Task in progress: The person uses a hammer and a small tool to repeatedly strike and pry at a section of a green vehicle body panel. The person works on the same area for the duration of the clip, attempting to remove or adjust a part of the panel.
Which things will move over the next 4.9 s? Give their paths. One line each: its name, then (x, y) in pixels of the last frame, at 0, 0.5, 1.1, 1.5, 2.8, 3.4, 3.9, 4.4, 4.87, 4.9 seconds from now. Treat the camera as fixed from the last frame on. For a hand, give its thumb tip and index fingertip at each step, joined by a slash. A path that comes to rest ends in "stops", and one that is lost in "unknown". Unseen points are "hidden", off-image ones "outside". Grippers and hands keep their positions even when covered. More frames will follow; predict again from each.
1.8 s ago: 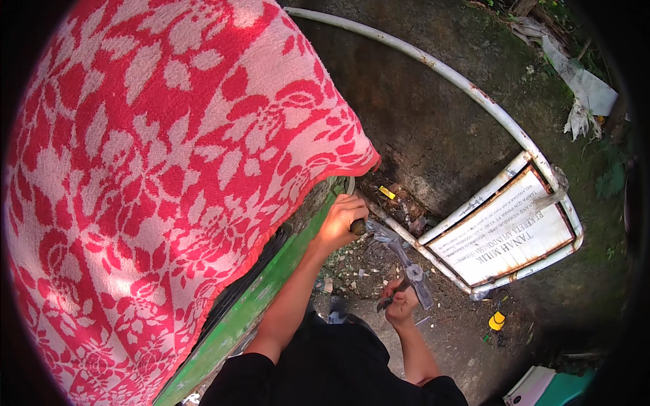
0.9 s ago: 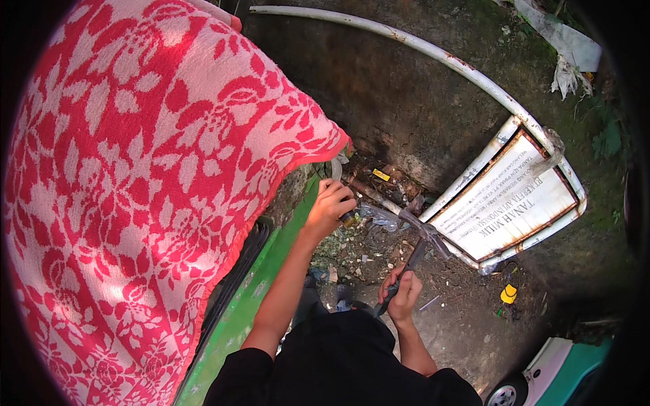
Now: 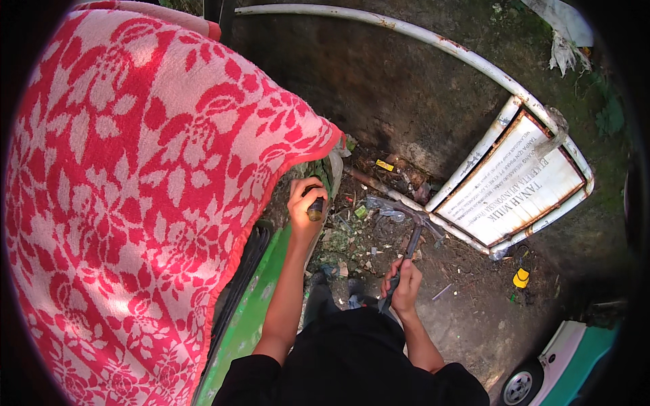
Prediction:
metal hammer with dark grip: (407, 255) (413, 265) (408, 261) (410, 260) (403, 266) (397, 280) (376, 311) (377, 306) (376, 292) (375, 293)
screwdriver with black and yellow handle: (313, 203) (311, 219) (314, 213) (320, 204) (310, 268) (301, 294) (301, 307) (336, 294) (341, 260) (342, 259)
left hand: (324, 201)/(325, 198) (321, 200)/(320, 206) (325, 215)/(323, 209) (328, 204)/(327, 200) (320, 264)/(318, 262) (311, 288)/(308, 286) (315, 303)/(314, 301) (348, 295)/(340, 295) (347, 263)/(348, 259) (347, 263)/(348, 258)
right hand: (407, 260)/(392, 274) (414, 265)/(398, 277) (408, 263)/(393, 278) (408, 266)/(392, 280) (405, 268)/(390, 284) (399, 285)/(389, 301) (376, 316)/(364, 329) (375, 311)/(366, 324) (376, 295)/(365, 305) (374, 295)/(363, 305)

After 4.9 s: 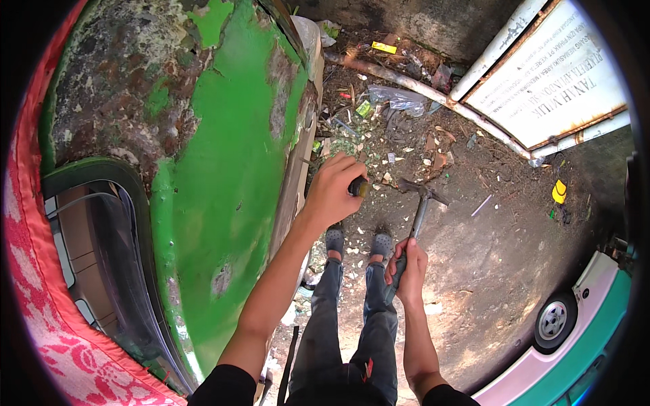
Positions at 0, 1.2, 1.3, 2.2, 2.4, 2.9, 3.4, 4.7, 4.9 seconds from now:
metal hammer with dark grip: (414, 232) (425, 243) (428, 239) (424, 258) (424, 260) (417, 268) (380, 239) (393, 239) (394, 238)
screwdriver with black and yellow handle: (348, 183) (337, 177) (336, 177) (330, 184) (332, 190) (332, 184) (334, 183) (332, 184) (333, 179)
left hand: (358, 188)/(358, 179) (347, 183)/(344, 176) (347, 183)/(344, 175) (345, 185)/(336, 183) (349, 191)/(341, 188) (347, 191)/(341, 184) (348, 192)/(342, 184) (350, 190)/(341, 184) (350, 186)/(342, 179)
right hand: (414, 238)/(397, 255) (419, 255)/(386, 265) (425, 252)/(390, 261) (409, 273)/(379, 275) (414, 277)/(382, 277) (396, 271)/(374, 274) (382, 257)/(365, 267) (393, 249)/(370, 264) (394, 252)/(371, 267)

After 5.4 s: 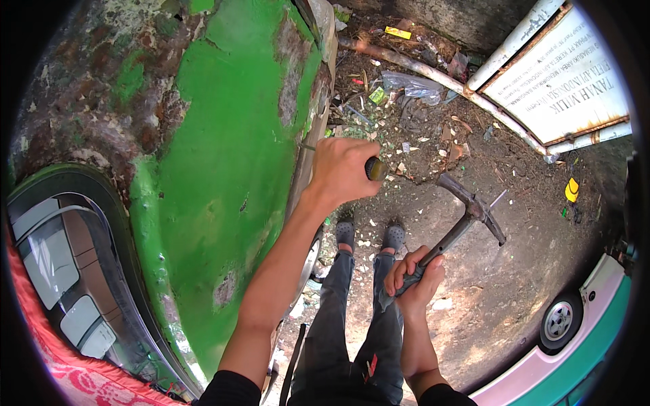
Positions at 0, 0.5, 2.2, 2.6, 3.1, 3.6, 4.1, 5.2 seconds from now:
metal hammer with dark grip: (448, 239) (452, 241) (432, 229) (453, 252) (401, 229) (436, 239) (464, 249) (412, 223)
screwdriver with black and yellow handle: (356, 163) (357, 159) (354, 175) (350, 175) (349, 171) (352, 167) (358, 162) (354, 154)
left hand: (375, 171)/(366, 165) (375, 170)/(372, 157) (373, 176)/(362, 173) (371, 177)/(362, 175) (370, 174)/(360, 170) (373, 169)/(366, 168) (375, 169)/(370, 159) (378, 157)/(362, 156)
right hand: (445, 260)/(411, 270) (430, 251)/(400, 264) (433, 243)/(404, 265) (444, 265)/(409, 278) (408, 254)/(388, 266) (434, 255)/(402, 268) (459, 267)/(419, 274) (409, 238)/(391, 256)

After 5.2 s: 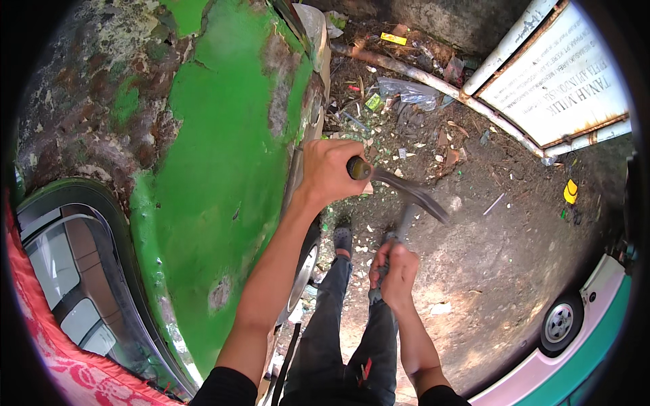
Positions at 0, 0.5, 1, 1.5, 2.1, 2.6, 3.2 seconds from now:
metal hammer with dark grip: (401, 229) (404, 224) (416, 231) (434, 219) (430, 214) (414, 253) (426, 225)
screwdriver with black and yellow handle: (343, 163) (338, 167) (342, 179) (342, 159) (329, 159) (320, 158) (340, 167)
left hand: (367, 166)/(351, 165) (361, 166)/(347, 166) (362, 184)/(352, 180) (366, 162)/(353, 161) (355, 156)/(342, 158) (347, 149)/(331, 156) (366, 160)/(350, 168)
right hand: (398, 245)/(382, 262) (403, 245)/(380, 264) (416, 247)/(389, 268) (434, 235)/(405, 258) (433, 232)/(405, 260) (388, 258)/(377, 273) (420, 245)/(395, 267)

